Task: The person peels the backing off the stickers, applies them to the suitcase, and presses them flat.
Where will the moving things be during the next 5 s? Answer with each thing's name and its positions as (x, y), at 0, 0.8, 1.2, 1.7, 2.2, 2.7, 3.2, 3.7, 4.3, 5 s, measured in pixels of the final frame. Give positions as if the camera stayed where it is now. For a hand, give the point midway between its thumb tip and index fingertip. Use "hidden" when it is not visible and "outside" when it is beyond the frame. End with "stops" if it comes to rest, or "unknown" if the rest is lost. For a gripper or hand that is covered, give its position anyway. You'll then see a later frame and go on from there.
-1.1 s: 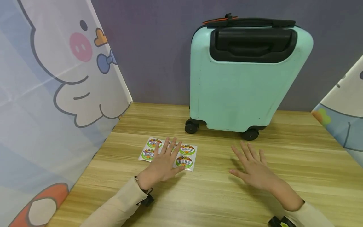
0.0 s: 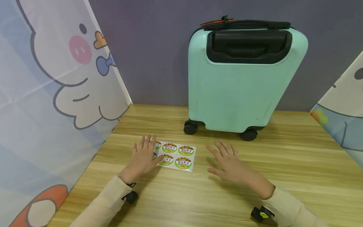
white sticker sheet: (167, 155) (167, 155) (165, 154) (165, 156) (173, 164) (187, 167) (201, 165) (211, 162) (216, 159) (217, 158)
oval fruit sticker: (155, 145) (154, 145) (152, 144) (155, 142) (166, 146) (179, 148) (191, 146) (198, 144) (202, 144) (203, 145)
left hand: (157, 148) (150, 148) (148, 147) (150, 145) (157, 141) (170, 142) (182, 142) (189, 142) (197, 144) (199, 146)
right hand: (208, 160) (193, 170) (189, 175) (187, 172) (188, 167) (191, 160) (193, 153) (197, 145) (201, 144) (200, 144)

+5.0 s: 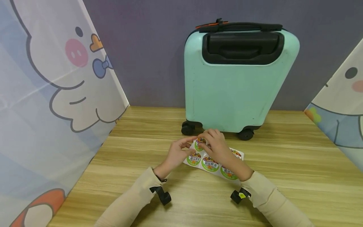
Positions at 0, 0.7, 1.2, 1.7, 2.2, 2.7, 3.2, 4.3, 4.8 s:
white sticker sheet: (214, 158) (215, 157) (216, 160) (216, 159) (217, 160) (219, 160) (220, 161) (222, 164) (222, 164)
oval fruit sticker: (200, 145) (200, 146) (201, 148) (201, 148) (201, 148) (203, 148) (203, 149) (206, 150) (207, 151)
right hand: (198, 144) (199, 146) (201, 145) (201, 146) (201, 146) (203, 145) (204, 145) (207, 146) (208, 146)

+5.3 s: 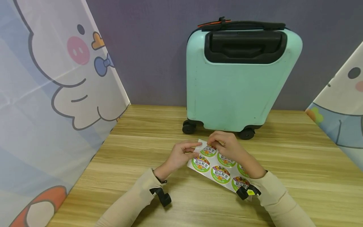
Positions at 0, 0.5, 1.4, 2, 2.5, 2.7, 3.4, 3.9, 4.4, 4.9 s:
white sticker sheet: (223, 166) (224, 165) (224, 165) (221, 164) (217, 162) (216, 162) stops
left hand: (200, 151) (201, 150) (199, 150) (197, 151) (195, 152) (194, 153) (193, 149) (199, 151) (202, 153) (201, 150)

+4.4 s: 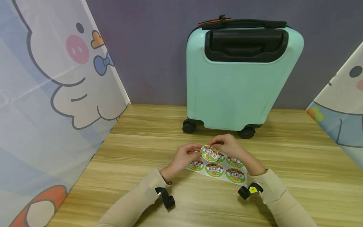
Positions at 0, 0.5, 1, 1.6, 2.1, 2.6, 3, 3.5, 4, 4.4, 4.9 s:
oval fruit sticker: (209, 153) (209, 148) (210, 141) (211, 131) (211, 123) (212, 116) (213, 110) (214, 102) (216, 94) (216, 88) (217, 83)
left hand: (202, 153) (202, 150) (202, 142) (203, 131) (204, 125) (203, 119) (204, 114) (206, 106) (208, 98) (207, 93) (208, 88)
right hand: (211, 147) (212, 143) (214, 133) (215, 122) (216, 114) (217, 107) (218, 100) (220, 92) (222, 84) (223, 78) (225, 70)

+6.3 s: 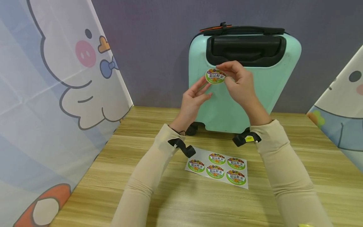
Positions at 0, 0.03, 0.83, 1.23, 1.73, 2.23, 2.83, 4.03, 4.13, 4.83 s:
left hand: (208, 83) (208, 83) (208, 82) (208, 83) (207, 83) (206, 82) (205, 83) (198, 83) stops
right hand: (224, 69) (224, 70) (223, 68) (226, 66) (222, 67) (222, 68) (223, 69) (213, 70) (212, 72) (225, 74)

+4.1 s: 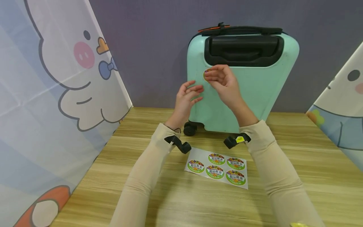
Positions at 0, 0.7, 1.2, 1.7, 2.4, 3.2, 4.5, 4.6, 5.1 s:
left hand: (197, 84) (197, 84) (197, 85) (197, 87) (197, 90) (199, 104) (207, 138) (207, 140) (208, 149)
right hand: (210, 72) (223, 74) (225, 67) (215, 70) (213, 77) (218, 97) (220, 130) (221, 133) (219, 143)

